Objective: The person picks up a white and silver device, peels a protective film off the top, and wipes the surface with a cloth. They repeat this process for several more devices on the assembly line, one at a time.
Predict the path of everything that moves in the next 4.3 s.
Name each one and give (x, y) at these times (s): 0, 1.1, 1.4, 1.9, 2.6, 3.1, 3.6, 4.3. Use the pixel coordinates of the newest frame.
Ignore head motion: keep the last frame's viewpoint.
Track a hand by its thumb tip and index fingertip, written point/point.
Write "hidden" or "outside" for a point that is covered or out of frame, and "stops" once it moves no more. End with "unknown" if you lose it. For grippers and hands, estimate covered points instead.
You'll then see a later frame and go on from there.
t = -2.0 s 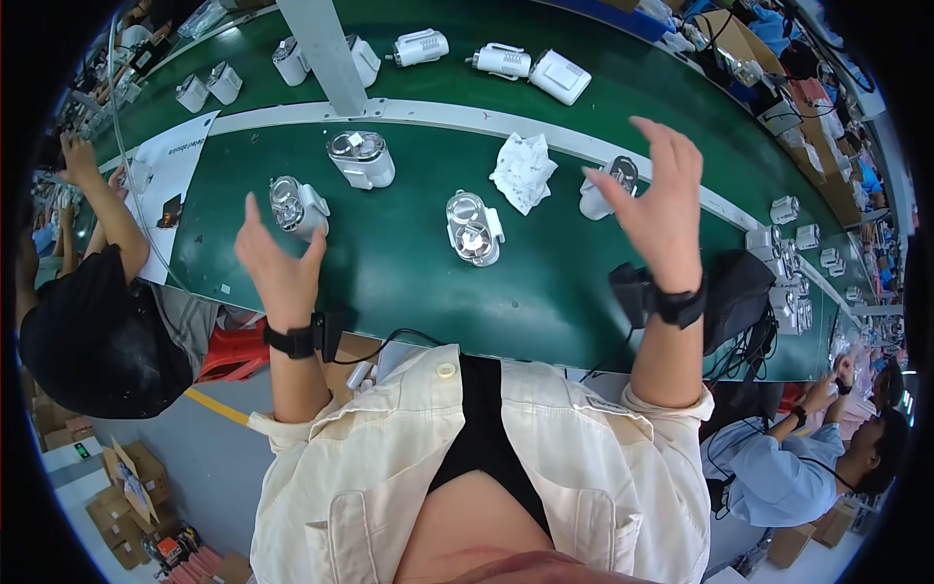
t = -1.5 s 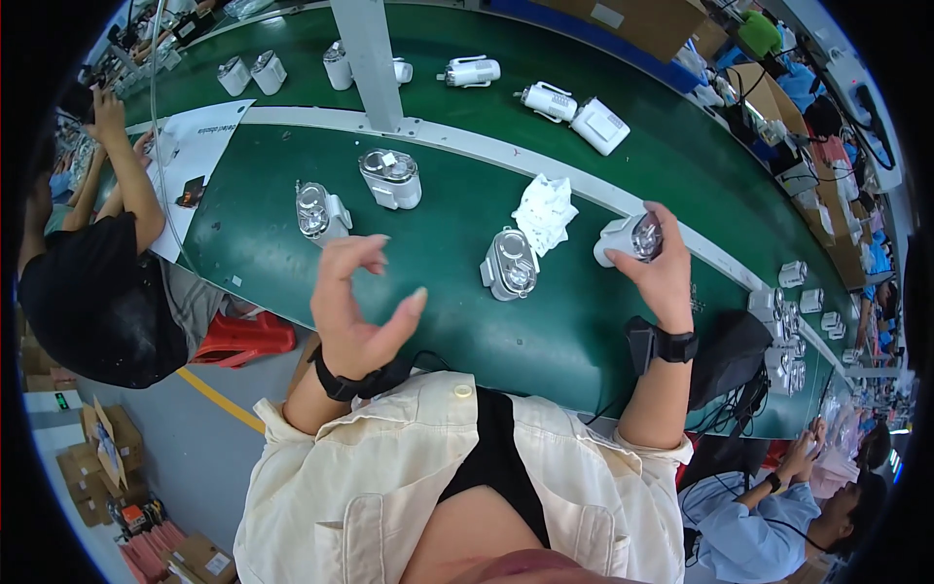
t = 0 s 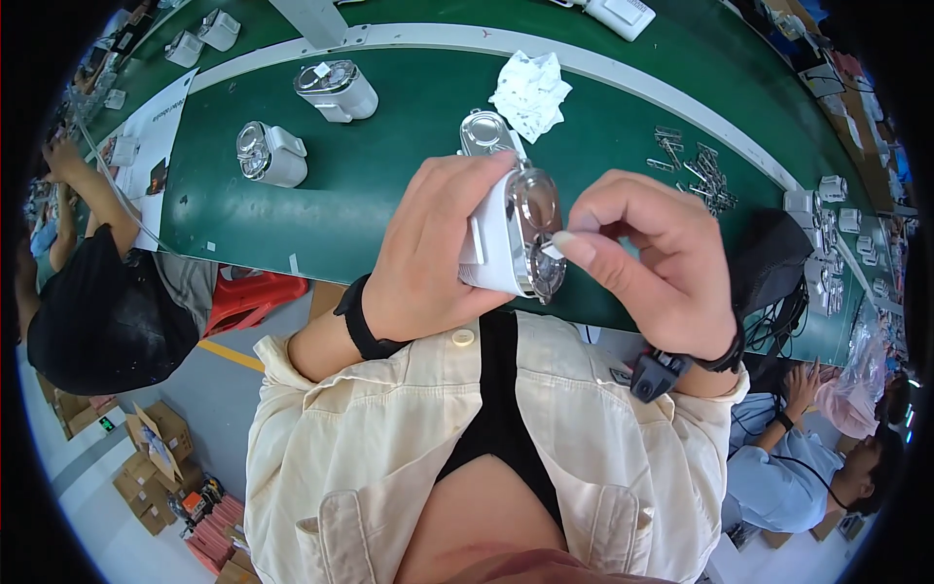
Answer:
white and silver device: (514, 234) (502, 266) (496, 257) (500, 294) (527, 308) (523, 289) (558, 269) (746, 101)
left hand: (522, 264)/(513, 157) (511, 334)/(519, 226) (520, 289)/(487, 202) (503, 377)/(516, 254) (521, 338)/(533, 253) (496, 272)/(500, 258) (535, 267)/(530, 231) (484, 152)/(384, 86)
right hand: (570, 253)/(577, 243) (561, 261)/(559, 243) (570, 265)/(569, 247) (558, 321)/(553, 302) (573, 346)/(550, 269) (559, 299)/(512, 225) (598, 275)/(540, 192) (759, 86)/(770, 99)

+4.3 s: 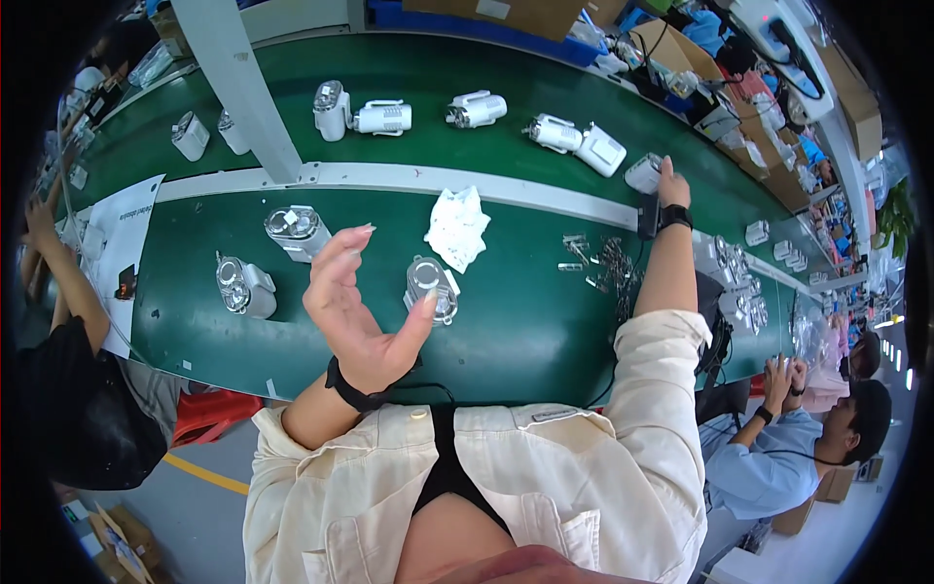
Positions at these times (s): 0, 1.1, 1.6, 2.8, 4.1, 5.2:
white and silver device: (645, 174) (710, 211) stops
white and silver device: (555, 134) (445, 331) (457, 335) (473, 341) (493, 359) (488, 365)
left hand: (428, 296)/(353, 253) (473, 341)/(418, 279) (486, 325)/(430, 305) (482, 346)/(461, 312) (497, 366)/(479, 311) (498, 377)/(475, 316)
right hand: (655, 157)/(666, 164) (503, 390)/(519, 326) (504, 361)/(510, 350) (511, 354)/(527, 345) (524, 351)/(490, 336) (540, 372)/(531, 342)

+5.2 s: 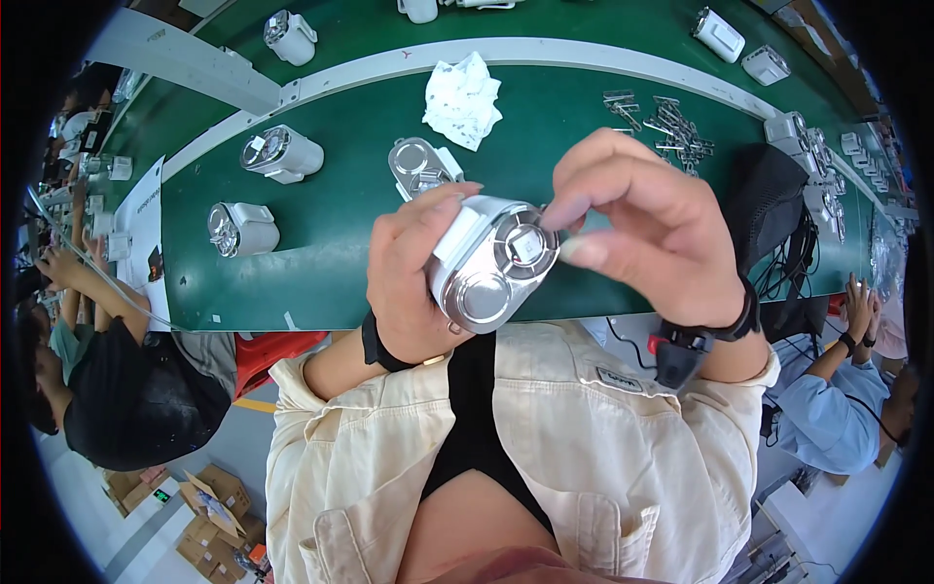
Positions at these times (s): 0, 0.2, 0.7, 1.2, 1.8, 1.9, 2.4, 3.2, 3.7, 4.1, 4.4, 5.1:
white and silver device: (492, 263) (496, 270) (511, 253) (662, 11) (712, 31) stops
white and silver device: outside outside outside outside outside outside (448, 223) (481, 254) (478, 257) (478, 257) (473, 254) (515, 262)
left hand: (528, 275)/(461, 196) (524, 274)/(464, 204) (528, 264)/(499, 198) (478, 249)/(329, 159) (412, 205)/(300, 151) (416, 213)/(302, 152) (498, 270)/(406, 129) (503, 245)/(439, 155) (507, 256)/(441, 158) (497, 246)/(442, 161) (496, 244)/(420, 158) (531, 256)/(436, 161)
right hand: (566, 271)/(548, 225) (535, 255)/(486, 200) (539, 232)/(480, 189) outside (635, 5)/outside outside (540, 260)/(485, 159) (553, 231)/(554, 216) (551, 236)/(549, 220) (552, 236)/(545, 216) (530, 250)/(527, 210) (523, 235)/(464, 170)

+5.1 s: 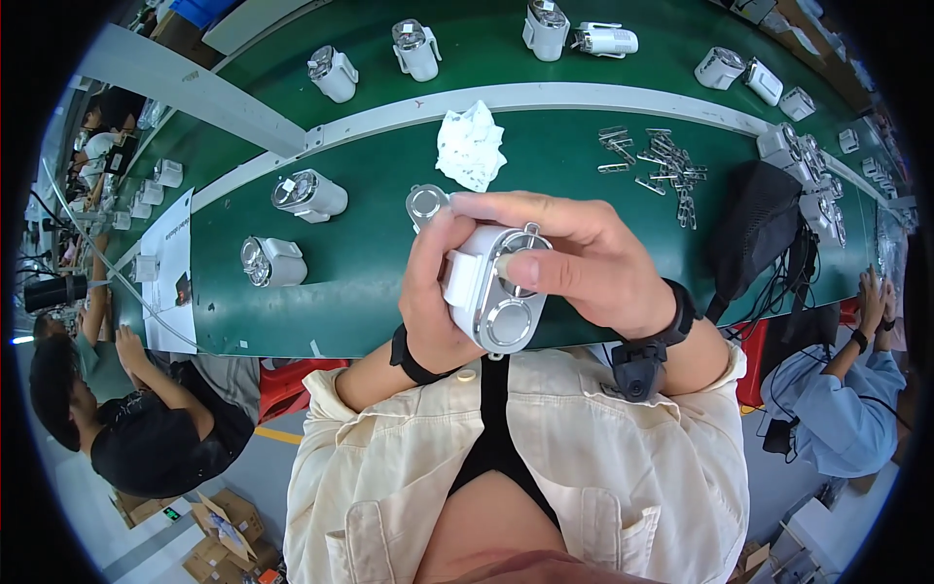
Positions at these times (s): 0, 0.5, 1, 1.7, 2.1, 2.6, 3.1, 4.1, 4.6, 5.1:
white and silver device: (496, 288) (646, 54) (675, 58) (733, 70) stops
white and silver device: (604, 41) (604, 41) (604, 41) (486, 296) (473, 295) (488, 300) (482, 286) (479, 269) (474, 265) (467, 259)
left hand: (531, 290)/(442, 209) (525, 282)/(398, 212) (465, 256)/(341, 209) (523, 342)/(471, 176) (507, 297)/(433, 230) (521, 295)/(460, 229) (515, 279)/(456, 230) (503, 269)/(452, 218) (512, 272)/(449, 218) (511, 272)/(445, 215)
right hand: (514, 269)/(464, 216) (652, 34)/(632, 23) (631, 37)/(612, 4) (530, 317)/(468, 237) (534, 319)/(529, 267) (538, 295)/(537, 270) (540, 272)/(525, 245) (540, 261)/(526, 229) (539, 276)/(526, 237) (533, 280)/(511, 231)

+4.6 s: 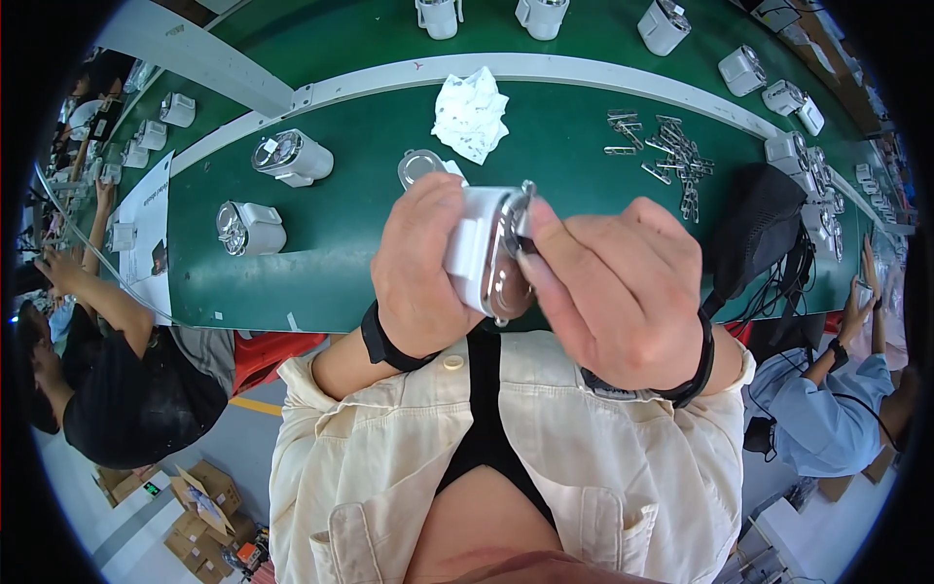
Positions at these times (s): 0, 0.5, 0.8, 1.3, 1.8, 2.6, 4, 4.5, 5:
white and silver device: (490, 251) (481, 241) (490, 271) (520, 247) (639, 34) (737, 46) stops
white and silver device: (664, 26) (664, 26) (664, 26) (664, 26) (664, 26) (464, 271) (459, 237) (463, 238) (457, 254)
left hand: (519, 254)/(457, 190) (516, 254)/(452, 187) (534, 291)/(460, 198) (544, 276)/(475, 174) (487, 249)/(333, 160) (508, 332)/(474, 140) (505, 238)/(412, 183) (504, 237)/(421, 185) (504, 256)/(419, 191)
right hand: (552, 264)/(547, 221) (544, 267)/(527, 211) (542, 252)/(501, 168) (564, 202)/(512, 159) (648, 2)/outside (530, 315)/(470, 175) (536, 209)/(514, 154) (548, 219)/(520, 175) (527, 257)/(484, 160)

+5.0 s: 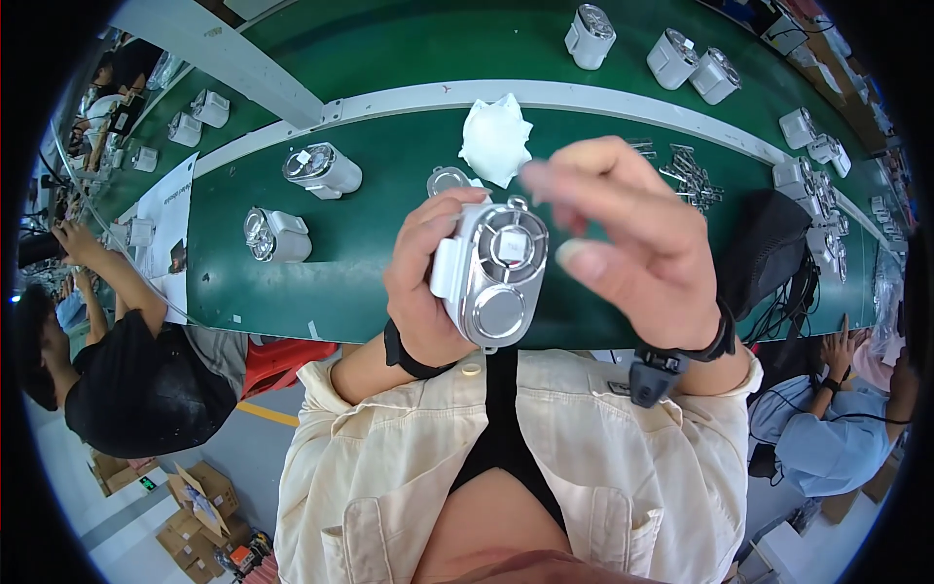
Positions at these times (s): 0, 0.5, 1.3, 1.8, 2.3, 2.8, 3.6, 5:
white and silver device: (492, 273) (516, 282) (528, 28) stops
white and silver device: (673, 58) (673, 58) (673, 58) (716, 56) (509, 252) (531, 270) (535, 305) (481, 32)
left hand: (529, 278)/(457, 213) (538, 285)/(487, 222) (481, 243)/(357, 176) (522, 281)/(421, 165) (529, 275)/(450, 171) (551, 302)/(502, 187) (545, 326)/(516, 220) (451, 254)/(333, 170)
right hand: (555, 279)/(523, 190) (538, 279)/(485, 222) (623, 0)/outside (692, 96)/(710, 33) (575, 284)/(577, 190) (586, 243)/(581, 226) (576, 267)/(512, 244) (476, 12)/(479, 0)

